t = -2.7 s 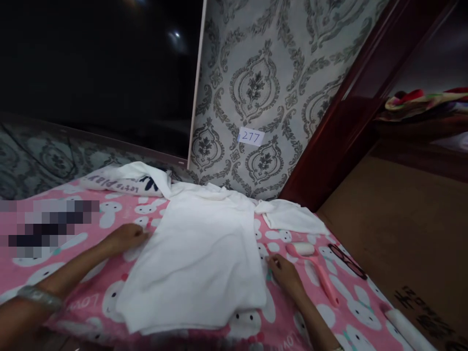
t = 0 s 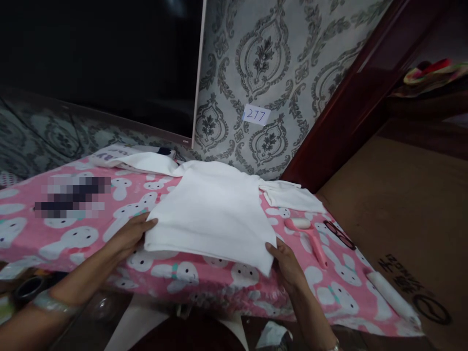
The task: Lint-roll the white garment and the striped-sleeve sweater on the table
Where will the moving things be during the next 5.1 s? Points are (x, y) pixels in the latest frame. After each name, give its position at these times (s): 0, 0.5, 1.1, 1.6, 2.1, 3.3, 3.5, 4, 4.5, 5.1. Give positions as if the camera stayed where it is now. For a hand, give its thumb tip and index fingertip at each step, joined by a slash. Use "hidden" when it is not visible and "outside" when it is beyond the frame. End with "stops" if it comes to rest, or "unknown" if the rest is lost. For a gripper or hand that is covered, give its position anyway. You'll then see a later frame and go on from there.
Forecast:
left hand: (166, 227)/(165, 219) (163, 238)/(162, 221) (184, 243)/(189, 223) (193, 222)/(197, 208) unknown
right hand: (263, 244)/(260, 238) (262, 260)/(259, 242) (232, 250)/(233, 230) (237, 232)/(238, 218) (234, 211)/(235, 202) (243, 205)/(247, 197) (242, 221)/(245, 209) (243, 256)/(241, 238) (222, 276)/(217, 258) (260, 280)/(251, 271)

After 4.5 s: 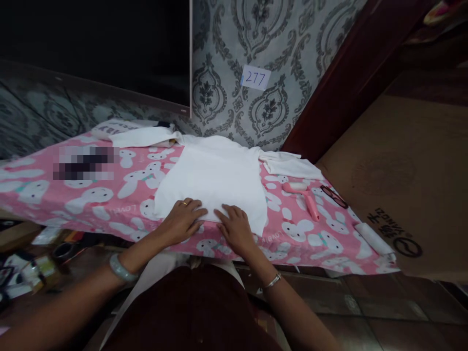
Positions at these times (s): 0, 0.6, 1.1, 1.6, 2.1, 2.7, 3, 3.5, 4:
pink lint roller: (304, 193) (304, 193) (305, 191) (293, 202) (275, 218) (212, 186) (226, 189) (184, 190) (199, 202)
left hand: (199, 222)/(207, 214) (169, 205)/(173, 205) (168, 191)/(171, 185) (173, 197)/(178, 184) (174, 197)/(179, 185) (161, 191)/(168, 188) (158, 189)/(164, 186) (117, 179)/(122, 177) (115, 181)/(119, 179)
right hand: (222, 223)/(217, 210) (255, 225)/(248, 220) (307, 200)/(313, 193) unknown

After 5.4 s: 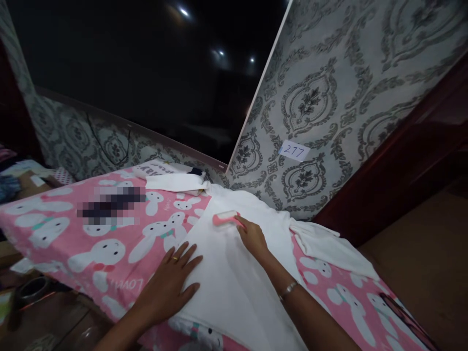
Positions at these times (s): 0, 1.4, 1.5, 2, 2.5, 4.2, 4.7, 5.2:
pink lint roller: (231, 219) (301, 246) (280, 230) (254, 207) (328, 283) (348, 340) (282, 250) (239, 256)
left hand: (195, 282)/(204, 258) (229, 229)/(226, 214) (229, 229)/(224, 214) (224, 230)/(219, 216) (225, 229)/(220, 216) (227, 229)/(222, 215) (274, 268)/(272, 267) (247, 258)/(240, 261)
right hand: (239, 225)/(235, 215) (318, 257)/(305, 242) (293, 239)/(285, 228) (262, 214)/(257, 205) (346, 291)/(328, 270) outside/(352, 334) (289, 268)/(292, 249) (288, 279)/(283, 261)

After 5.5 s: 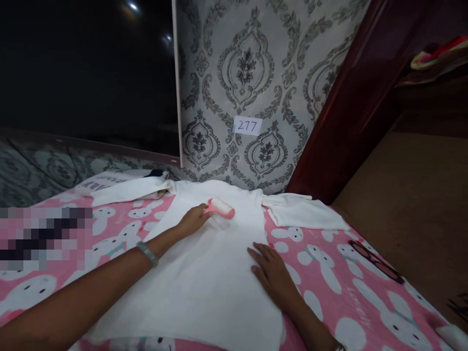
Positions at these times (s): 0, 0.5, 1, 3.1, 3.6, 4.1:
pink lint roller: (214, 209) (199, 202) (186, 196) hidden (162, 290) hidden
right hand: (252, 265)/(247, 250) (253, 265)/(247, 250) (252, 267)/(247, 250) (258, 265)/(256, 250) (261, 262)/(260, 249) (263, 263)/(258, 254)

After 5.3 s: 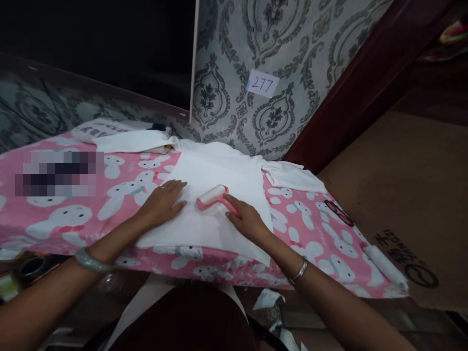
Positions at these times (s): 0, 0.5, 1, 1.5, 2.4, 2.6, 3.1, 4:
pink lint roller: (219, 199) (305, 261) (266, 212) (265, 186) (247, 186) (270, 205) (236, 213) (209, 228)
left hand: (183, 202)/(186, 189) (185, 213)/(189, 197) (185, 217)/(189, 197) (183, 218)/(188, 197) (186, 218)/(189, 197) (186, 217)/(189, 197) (180, 226)/(186, 204) (121, 206)/(131, 196)
right hand: (230, 215)/(224, 196) (321, 272)/(307, 251) (279, 225)/(273, 209) (275, 197)/(272, 184) (258, 197)/(253, 184) (286, 214)/(276, 200) (253, 225)/(243, 210) (225, 231)/(212, 221)

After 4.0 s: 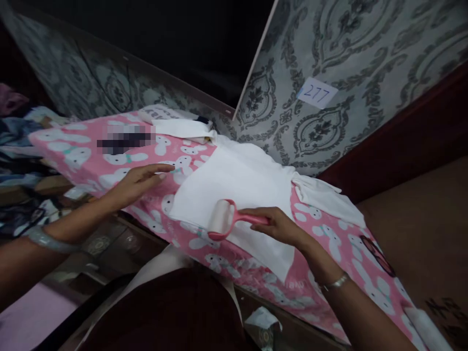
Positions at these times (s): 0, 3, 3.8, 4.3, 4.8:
pink lint roller: (234, 217) (228, 144) (237, 138) (230, 145) (262, 165)
left hand: (169, 175)/(175, 169) (192, 199)/(203, 185) stops
right hand: (248, 225)/(238, 212) (234, 152)/(231, 142) (239, 145)/(240, 137) (234, 152)/(232, 143) (266, 174)/(263, 163)

